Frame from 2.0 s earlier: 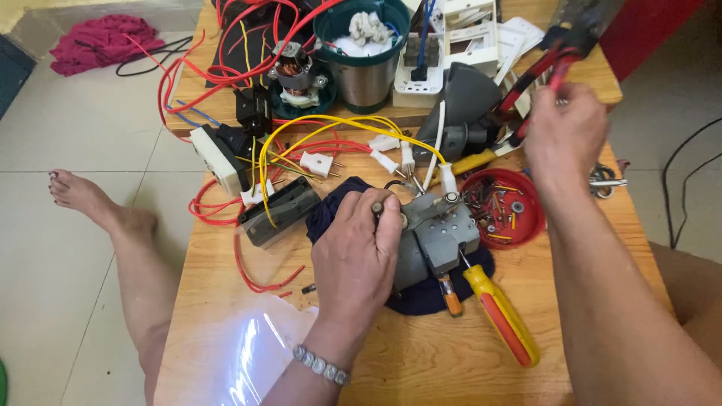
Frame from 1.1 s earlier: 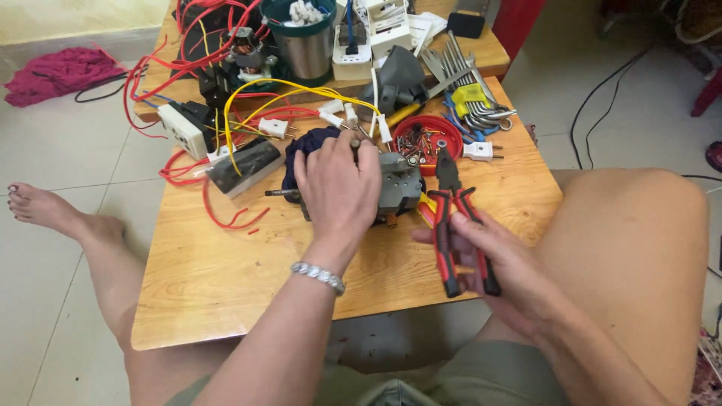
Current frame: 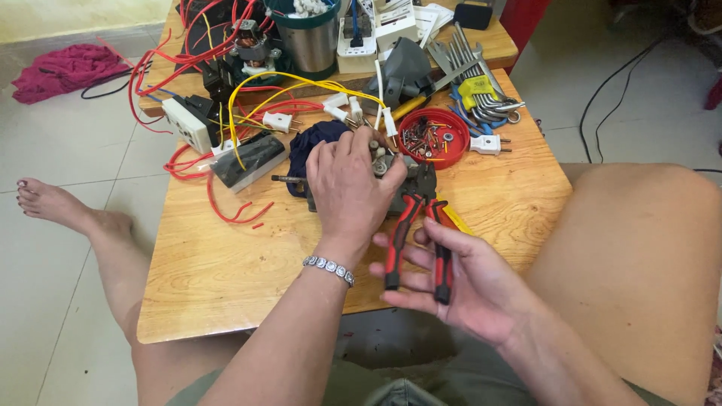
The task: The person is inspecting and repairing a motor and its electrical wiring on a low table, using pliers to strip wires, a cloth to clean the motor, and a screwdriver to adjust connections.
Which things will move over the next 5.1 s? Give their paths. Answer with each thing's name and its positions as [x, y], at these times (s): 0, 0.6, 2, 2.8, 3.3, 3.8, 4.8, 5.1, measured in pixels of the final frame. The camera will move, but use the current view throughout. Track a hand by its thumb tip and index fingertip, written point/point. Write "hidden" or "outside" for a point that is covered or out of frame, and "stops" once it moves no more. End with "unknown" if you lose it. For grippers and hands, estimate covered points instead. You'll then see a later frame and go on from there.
red and black pliers: [421, 226] [428, 230] [392, 221] [367, 219] [352, 210] [359, 205] [415, 199] [410, 216]
grey fan motor: [389, 183] [371, 179] [358, 178] [371, 190] [369, 187] [371, 181] [368, 188] [369, 188]
left hand: [396, 159]/[372, 142] [362, 139]/[353, 132] [364, 150]/[344, 132] [361, 163]/[364, 142] [357, 162]/[360, 140] [357, 165]/[358, 142] [359, 162]/[359, 143] [361, 159]/[364, 142]
right hand: [432, 221]/[422, 241] [444, 237]/[417, 240] [409, 219]/[372, 220] [390, 213]/[385, 248] [372, 205]/[363, 236] [375, 193]/[372, 230] [430, 170]/[448, 203] [428, 198]/[445, 234]

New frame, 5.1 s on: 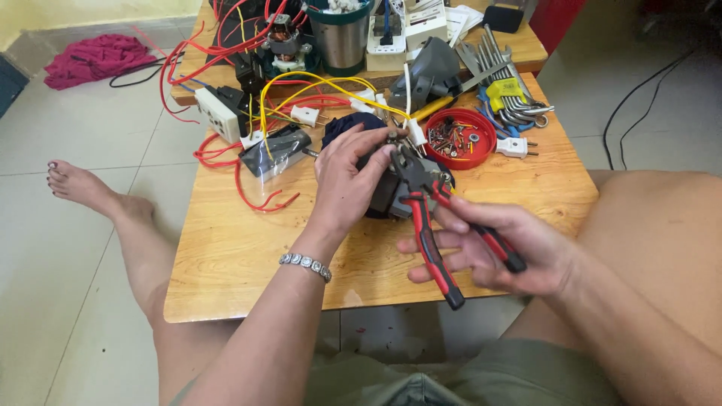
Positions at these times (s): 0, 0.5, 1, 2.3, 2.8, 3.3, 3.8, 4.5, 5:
red and black pliers: [438, 211] [451, 221] [428, 209] [410, 206] [401, 196] [442, 200] [427, 209] [441, 207] [435, 209]
grey fan motor: [395, 183] [392, 167] [396, 171] [385, 155] [378, 160] [383, 174] [385, 172] [394, 168] [394, 172]
left hand: [390, 153]/[393, 137] [383, 117]/[379, 110] [391, 130]/[395, 121] [370, 121]/[366, 98] [365, 122]/[370, 101] [384, 142]/[391, 121] [398, 148]/[390, 115] [389, 133]/[375, 109] [390, 138]/[376, 112]
right hand: [457, 194]/[474, 230] [474, 207]/[478, 240] [444, 193]/[418, 217] [424, 188]/[386, 199] [423, 173]/[412, 204] [456, 176]/[453, 203] [441, 184]/[434, 218] [459, 185]/[447, 213] [451, 189]/[441, 218]

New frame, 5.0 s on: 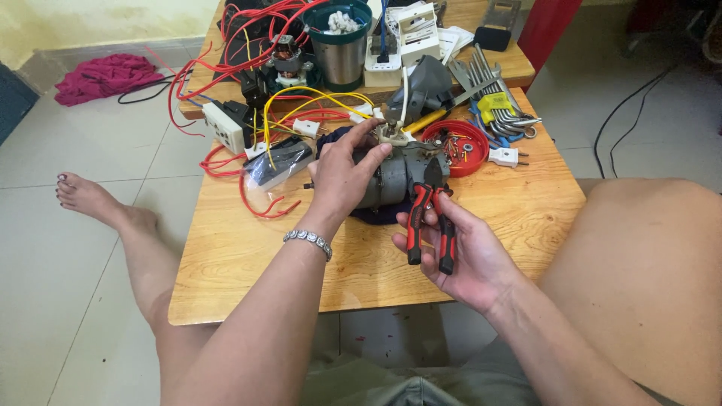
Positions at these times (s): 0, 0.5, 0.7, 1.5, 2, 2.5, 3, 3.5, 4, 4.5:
red and black pliers: [431, 211] [402, 205] [399, 209] [396, 204] [394, 198] [394, 196] [391, 196] [397, 201] [403, 202] [397, 203]
grey fan motor: [393, 177] [397, 165] [393, 167] [398, 162] [397, 159] [395, 155] [393, 155] [399, 160] [403, 162] [394, 160]
right hand: [446, 192]/[437, 219] [420, 187]/[407, 212] [413, 190]/[403, 218] [410, 187]/[399, 213] [411, 180]/[399, 205] [409, 179]/[396, 204] [407, 179]/[396, 204] [412, 186]/[400, 206] [416, 186]/[402, 206] [405, 183]/[397, 198]

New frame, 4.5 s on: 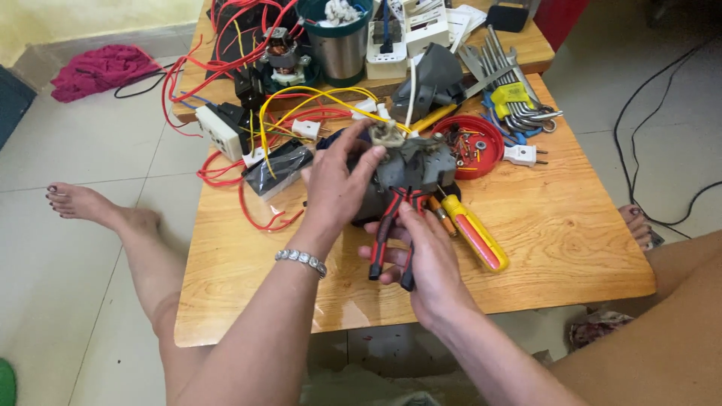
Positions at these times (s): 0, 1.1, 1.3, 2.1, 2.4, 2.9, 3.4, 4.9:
red and black pliers: [400, 223] [407, 222] [397, 222] [390, 226] [394, 232] [401, 223] [388, 225] [411, 237]
grey fan motor: [397, 171] [368, 161] [367, 161] [362, 161] [357, 162] [349, 158] stops
left hand: [381, 148]/[369, 121] [346, 121]/[335, 110] [345, 121]/[333, 112] [341, 119]/[331, 109] [336, 116]/[328, 111] [334, 113]/[325, 114] [326, 112]/[320, 117] [321, 115]/[318, 120]
right hand: [409, 203]/[400, 216] [384, 215]/[386, 216] [378, 217]/[383, 218] [371, 220]/[376, 222] [371, 222]/[374, 224] [376, 218]/[375, 223] [368, 223]/[378, 227] [375, 237]/[391, 238]

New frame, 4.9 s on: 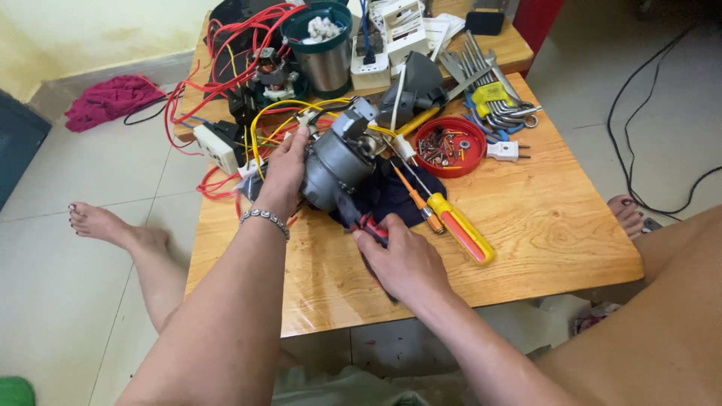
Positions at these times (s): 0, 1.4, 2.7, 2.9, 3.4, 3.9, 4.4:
red and black pliers: [370, 230] [431, 187] [382, 211] [377, 229] stops
grey fan motor: [337, 161] [328, 158] [343, 164] [335, 161] [349, 158] [351, 153] [352, 152]
yellow-handled screwdriver: [458, 227] [458, 227] [458, 227] [458, 227] [458, 227] [472, 242] [455, 231]
left hand: [305, 126]/[305, 131] [295, 119]/[301, 144] [322, 170]/[301, 157] [296, 156]/[298, 147] [333, 128]/[342, 134] [345, 122]/[346, 131] [319, 113]/[309, 128]
right hand: [357, 238]/[376, 239] [387, 208]/[407, 190] [382, 233]/[375, 175] [365, 242]/[344, 186] [402, 230]/[415, 210] [403, 244]/[413, 228] [432, 228]/[445, 202]

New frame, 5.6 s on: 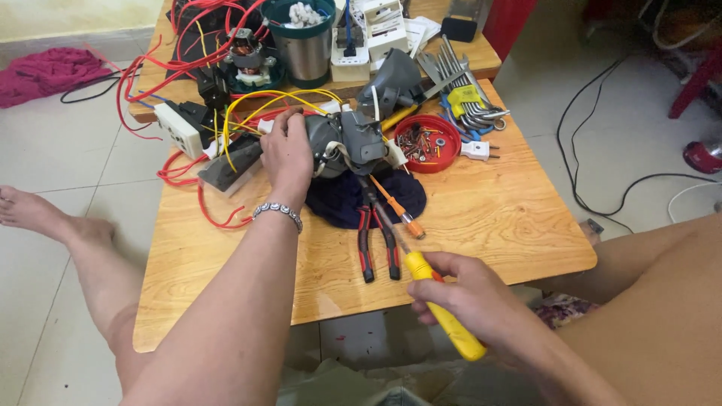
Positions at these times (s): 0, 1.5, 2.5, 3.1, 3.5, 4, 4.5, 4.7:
yellow-handled screwdriver: [442, 302] [372, 289] [384, 284] [394, 277] [397, 267] [389, 283] [370, 307] [394, 301]
right hand: [417, 291]/[411, 269] [370, 291]/[374, 264] [374, 287]/[371, 264] [375, 289]/[375, 265] [377, 286]/[375, 262] [377, 289]/[373, 267] [371, 301]/[368, 274] [384, 304]/[387, 271]

